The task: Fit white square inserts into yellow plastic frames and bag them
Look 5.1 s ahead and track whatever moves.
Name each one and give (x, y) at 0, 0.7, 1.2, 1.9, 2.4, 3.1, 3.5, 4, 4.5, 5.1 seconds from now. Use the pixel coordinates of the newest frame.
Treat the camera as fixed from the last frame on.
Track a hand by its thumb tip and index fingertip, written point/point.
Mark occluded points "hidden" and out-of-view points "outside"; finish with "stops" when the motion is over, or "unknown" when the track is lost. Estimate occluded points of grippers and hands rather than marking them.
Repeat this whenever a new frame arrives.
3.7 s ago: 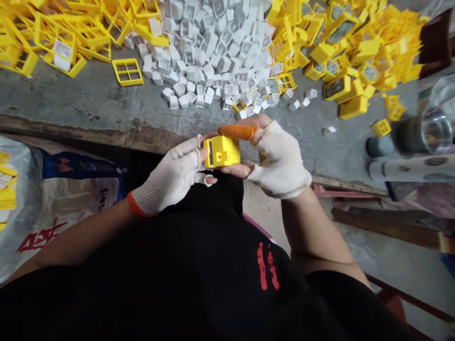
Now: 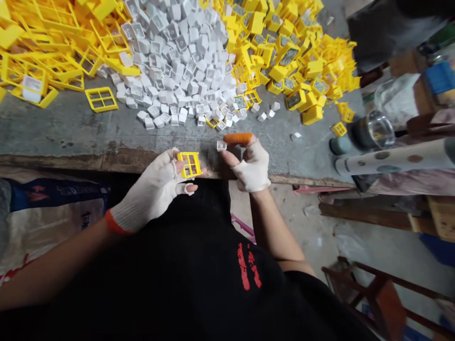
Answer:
yellow four-slot frame: (189, 165) (198, 177) (181, 162) (178, 169) (166, 161) (188, 175) (185, 167) (191, 169) (192, 166) (194, 163)
white square insert: (222, 146) (204, 172) (184, 157) (175, 156) (168, 156) (192, 168) (189, 161) (195, 164) (196, 162) (197, 158)
white square insert: hidden hidden hidden (179, 165) (166, 166) (185, 181) (182, 173) (187, 173) (188, 171) (189, 168)
white square insert: hidden hidden hidden hidden (200, 130) (194, 180) (190, 172) (195, 175) (196, 172) (198, 169)
white square insert: hidden hidden hidden hidden hidden hidden (225, 123) (213, 147) (204, 151) (190, 158)
left hand: (192, 159)/(183, 158) (197, 170)/(193, 167) (181, 152)/(174, 155) (183, 180)/(176, 155) (165, 154)/(165, 151) (188, 171)/(187, 165) (186, 157)/(181, 159) (188, 158)/(190, 163) unknown
right hand: (219, 151)/(220, 144) (206, 183)/(199, 175) (218, 131)/(217, 129) (191, 177)/(187, 170) (202, 130)/(204, 132) (186, 178)/(194, 180) (228, 128)/(228, 124) (209, 148)/(210, 148) (262, 118)/(262, 111) (262, 138)/(261, 126)

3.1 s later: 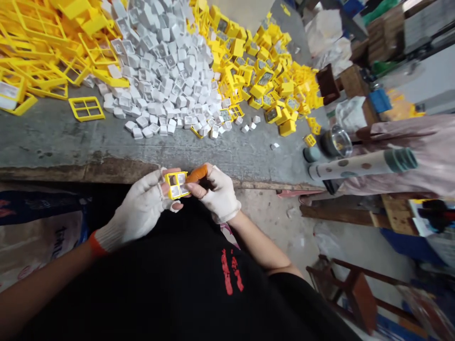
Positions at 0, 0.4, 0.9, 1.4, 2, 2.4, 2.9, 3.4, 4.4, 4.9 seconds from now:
yellow four-slot frame: (178, 185) (174, 177) (180, 179) (182, 177) (183, 174) (175, 179) (174, 185) (173, 192) hidden hidden
white square insert: (181, 178) (179, 172) (185, 175) (186, 172) (187, 169) (180, 175) hidden hidden hidden hidden
white square insert: (175, 191) (172, 183) (176, 183) (177, 181) (179, 179) (170, 183) hidden hidden hidden hidden
white square insert: (183, 189) (180, 182) (184, 185) (186, 182) (187, 179) (179, 185) hidden hidden hidden hidden
white square insert: hidden (213, 134) (202, 157) (193, 162) (179, 169) (171, 173) hidden hidden hidden hidden
yellow plastic housing: hidden hidden hidden hidden (238, 144) (230, 158) (189, 184) (186, 190) (166, 226) (72, 210)
left hand: (177, 181)/(176, 175) (176, 168)/(171, 169) (178, 169)/(180, 173) unknown
right hand: (176, 188)/(183, 189) (215, 139)/(216, 135) (198, 158)/(199, 158) (246, 131)/(246, 125) (246, 148)/(245, 138) (225, 164)/(233, 147) (190, 204)/(183, 168) (185, 208)/(172, 185) (147, 204)/(134, 173) (18, 183)/(1, 163)

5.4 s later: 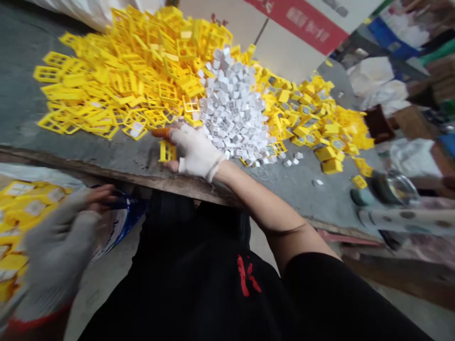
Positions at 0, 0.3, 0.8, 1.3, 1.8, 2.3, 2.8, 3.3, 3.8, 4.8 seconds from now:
yellow four-slot frame: (168, 152) (209, 202) (238, 188) (248, 194) (236, 192) (233, 192) (238, 204) (224, 195) (225, 197) (213, 192)
white square insert: hidden hidden (256, 163) (258, 193) (240, 197) (236, 198) (241, 208) (227, 202) (227, 203) (216, 198)
white square insert: hidden hidden hidden hidden hidden (249, 166) (238, 195) (223, 190) (221, 197) (211, 187)
white square insert: hidden hidden hidden hidden hidden hidden hidden (239, 151) (229, 193) (208, 194)
left hand: (101, 202)/(100, 187) (215, 199)/(209, 199) (252, 186)/(227, 179) (254, 188)/(245, 184) (240, 185)/(231, 184) (233, 182)/(232, 186) (237, 193)/(240, 198) (228, 186)/(224, 190) (222, 183)/(228, 192) (208, 183)/(211, 186)
right hand: (162, 162)/(150, 137) (206, 221)/(203, 190) (256, 167)/(251, 163) (261, 199)/(259, 194) (257, 189)/(248, 182) (249, 164)/(247, 165) (242, 193)/(234, 193) (241, 155)/(241, 154) (237, 197)/(227, 196) (236, 177)/(232, 166)

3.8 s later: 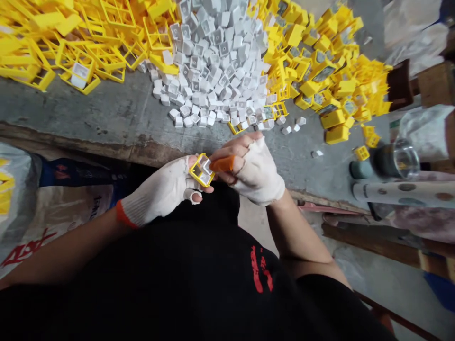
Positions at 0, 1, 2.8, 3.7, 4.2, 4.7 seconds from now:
yellow four-slot frame: (203, 170) (189, 165) hidden (210, 168) (206, 169) (211, 182)
white square insert: (205, 177) (192, 172) hidden (213, 176) hidden hidden
white square insert: (198, 170) (186, 159) hidden (207, 161) hidden hidden
white square insert: (206, 166) (183, 168) hidden (205, 172) hidden hidden
white square insert: hidden (219, 140) hidden (215, 165) hidden hidden
yellow plastic housing: hidden hidden (305, 86) (241, 157) (221, 168) (212, 169)
left hand: (199, 154)/(206, 165) (183, 154)/(187, 158) unknown
right hand: (214, 170)/(205, 170) (220, 148)/(217, 134) (293, 83)/(306, 86) (233, 169)/(239, 140) (221, 182)/(215, 154) (215, 190)/(214, 157)

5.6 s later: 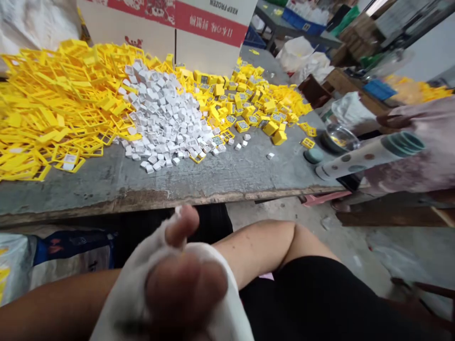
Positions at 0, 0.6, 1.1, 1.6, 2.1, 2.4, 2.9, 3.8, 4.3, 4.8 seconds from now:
yellow four-slot frame: hidden (217, 125) (181, 199) (155, 203) (171, 208) (167, 214) (150, 205) (139, 208) (138, 212) (142, 210)
white square insert: hidden hidden hidden hidden (178, 204) (170, 211) (153, 200) (139, 202) (138, 206) (145, 205)
white square insert: hidden hidden hidden hidden hidden hidden hidden (148, 211) (139, 217) (139, 216)

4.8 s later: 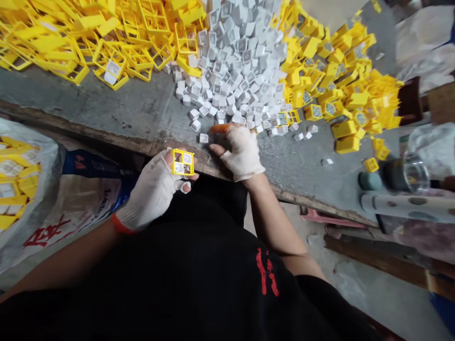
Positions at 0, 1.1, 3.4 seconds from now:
yellow four-slot frame: (183, 163) (192, 170) (224, 157)
white square insert: (188, 158) (197, 168) (230, 153)
white square insert: (178, 168) (185, 172) (218, 161)
white square insert: (204, 138) (187, 164) (207, 152)
white square insert: hidden (213, 110) (227, 163)
left hand: (181, 147)/(180, 156) (193, 154)/(195, 164) (230, 152)/(220, 146)
right hand: (211, 144)/(209, 131) (215, 128)/(214, 121) (253, 165)/(269, 154)

